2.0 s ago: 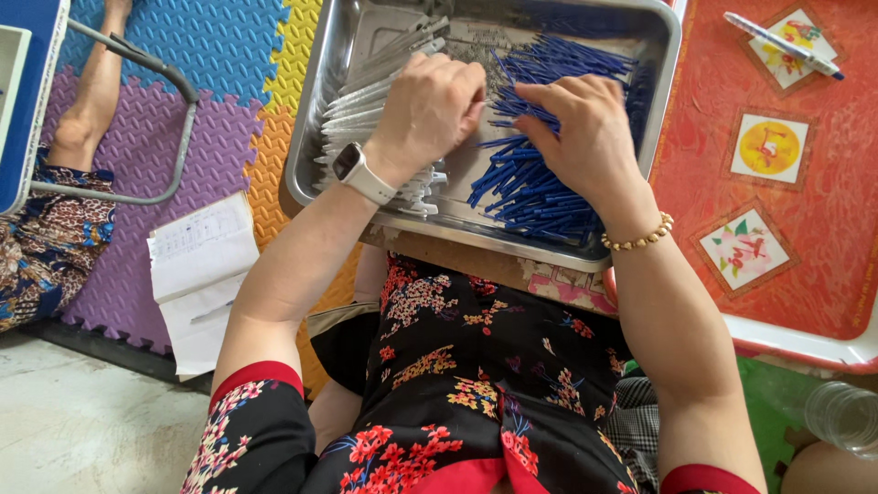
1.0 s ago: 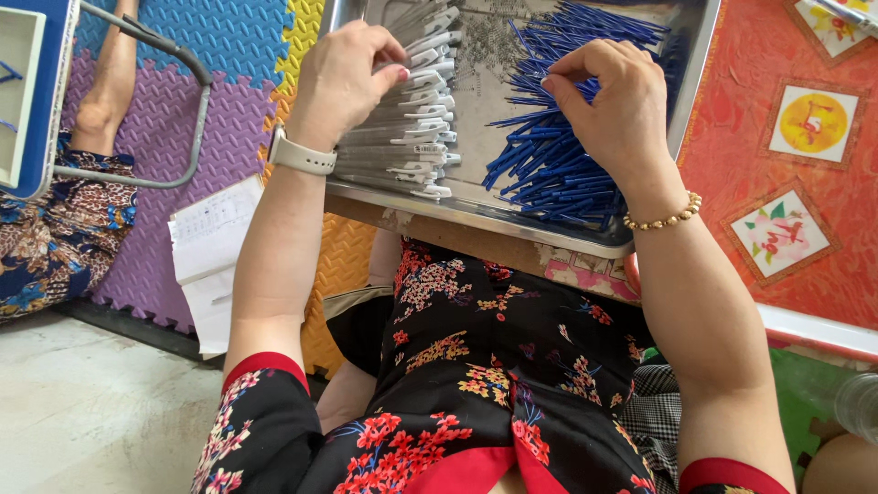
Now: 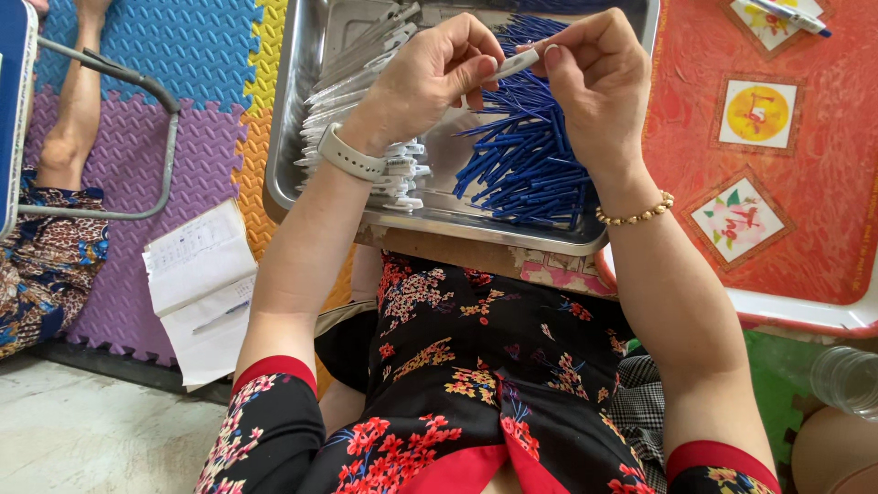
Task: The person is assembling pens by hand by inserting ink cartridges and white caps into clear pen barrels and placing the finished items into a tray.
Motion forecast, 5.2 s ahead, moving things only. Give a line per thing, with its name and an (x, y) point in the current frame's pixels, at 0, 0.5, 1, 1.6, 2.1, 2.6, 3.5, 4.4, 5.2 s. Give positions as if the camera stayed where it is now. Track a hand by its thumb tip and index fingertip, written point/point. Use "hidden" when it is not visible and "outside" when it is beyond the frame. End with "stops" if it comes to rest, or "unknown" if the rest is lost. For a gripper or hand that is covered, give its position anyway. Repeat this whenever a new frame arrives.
clear pen barrel with white clip: (510, 65) (498, 71) (501, 65) (493, 57) (487, 51) (496, 60) (491, 60) (489, 73) (490, 71)
small metal spring: (547, 48) (532, 57) hidden hidden hidden hidden hidden hidden hidden
left hand: (497, 64)/(498, 63) (485, 71)/(488, 68) (488, 84)/(493, 69) (467, 62)/(473, 53) (473, 71)/(475, 60) (482, 77)/(484, 63) (482, 74)/(490, 55) (480, 88)/(502, 70) (478, 85)/(503, 67)
right hand: (549, 43)/(556, 46) (545, 56)/(549, 58) (541, 58)/(528, 46) (554, 93)/(552, 92) unknown

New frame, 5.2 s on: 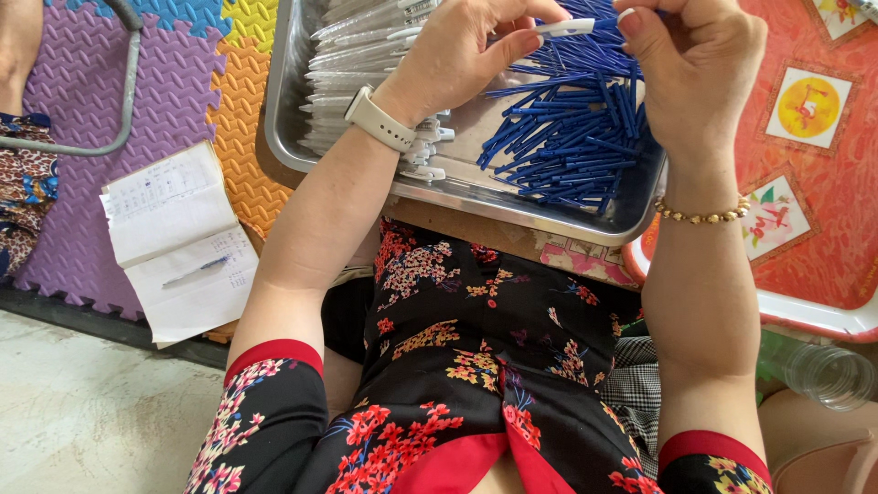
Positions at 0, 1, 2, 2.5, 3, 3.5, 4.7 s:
clear pen barrel with white clip: (556, 27) (553, 26) (593, 9) (590, 12) (585, 14) (581, 14) (581, 58)
blue plastic pen plunger: (631, 16) (605, 16) hidden hidden hidden hidden hidden
left hand: (544, 44)/(566, 24) (548, 37)/(558, 28) (540, 36)/(556, 21) (546, 35)/(561, 15) (544, 33)/(561, 19) (540, 35)/(558, 18) (557, 63)/(566, 44)
right hand: (622, 2)/(621, 5) outside/(631, 21) outside/(655, 6) outside/(664, 12) outside/(664, 14) outside/(660, 16) (583, 67)/(574, 43)

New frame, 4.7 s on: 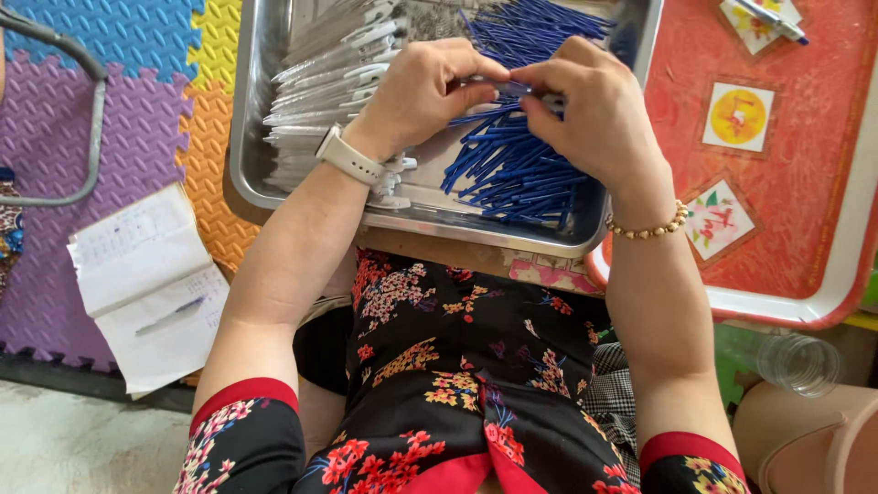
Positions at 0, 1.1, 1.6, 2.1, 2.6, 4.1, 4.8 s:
clear pen barrel with white clip: (519, 89) (705, 37) stops
clear pen barrel with white clip: hidden hidden (384, 95) (515, 66) (516, 69) (513, 48) (512, 44)
left hand: (500, 93)/(508, 76) (361, 118)/(343, 105) (375, 97)/(368, 107) (490, 94)/(495, 80) (503, 93)/(500, 80) (520, 63)/(514, 55) (521, 59)/(510, 54)
right hand: (526, 95)/(515, 74) (724, 12)/outside (562, 57)/(543, 56) (546, 74)/(551, 71) (547, 82)/(553, 75) (574, 34)/(578, 46) (556, 47)/(549, 38)

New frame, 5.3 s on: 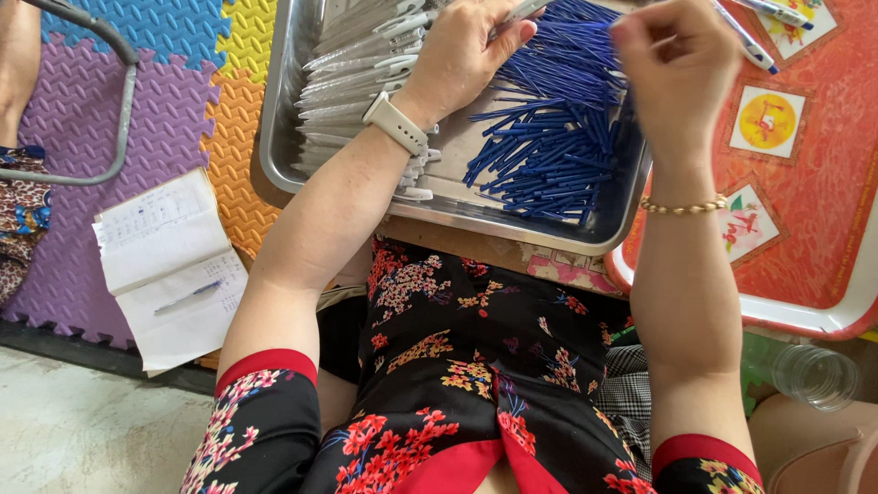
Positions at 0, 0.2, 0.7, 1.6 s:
clear pen barrel with white clip: (521, 11) (529, 17) (534, 28) hidden
left hand: (538, 26)/(536, 16) (540, 35)/(538, 17) (542, 47)/(520, 57) (539, 48)/(510, 60)
right hand: (624, 23)/(625, 30) outside/(697, 15) outside/(715, 17) (511, 125)/(511, 126)

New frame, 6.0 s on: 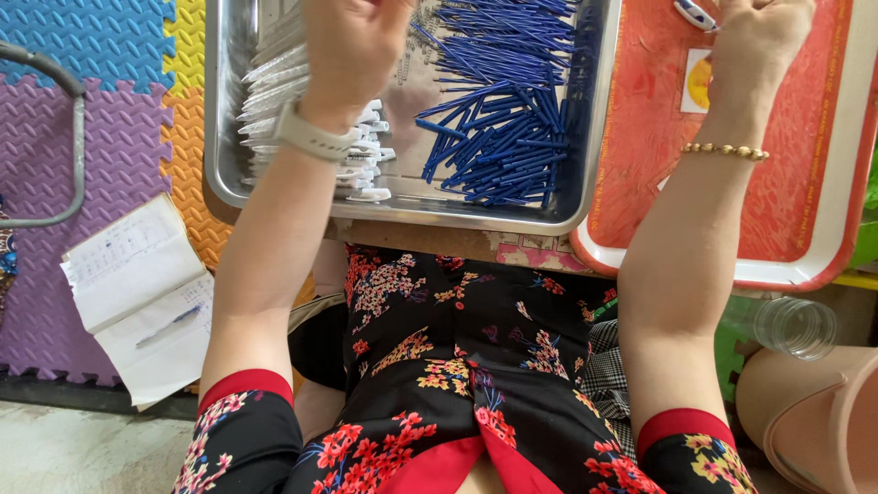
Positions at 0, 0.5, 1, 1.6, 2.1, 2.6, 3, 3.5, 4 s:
clear pen barrel with white clip: hidden hidden hidden outside outside outside (476, 31) (472, 34) (475, 21)
small metal spring: hidden hidden hidden hidden hidden (491, 33) (529, 1) (526, 11) hidden
right hand: outside outside/(706, 7) (540, 29)/(536, 8) (503, 88)/(510, 76) (495, 57)/(499, 32) (500, 43)/(510, 48) outside/(550, 5) (545, 9)/(531, 20) (524, 25)/(517, 21)

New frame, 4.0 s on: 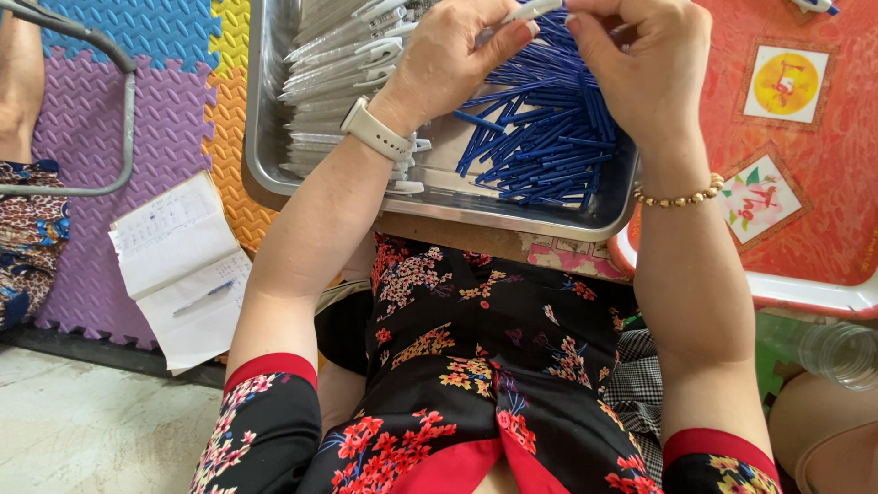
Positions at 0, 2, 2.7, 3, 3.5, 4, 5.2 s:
clear pen barrel with white clip: (524, 14) (524, 18) (514, 19) (516, 14) (524, 27) (521, 20) outside
left hand: (531, 32)/(501, 51) (526, 37)/(531, 18) (528, 27)/(517, 35) (527, 30)/(521, 31) (532, 41)/(526, 47) (529, 41)/(539, 42) (516, 19)/outside

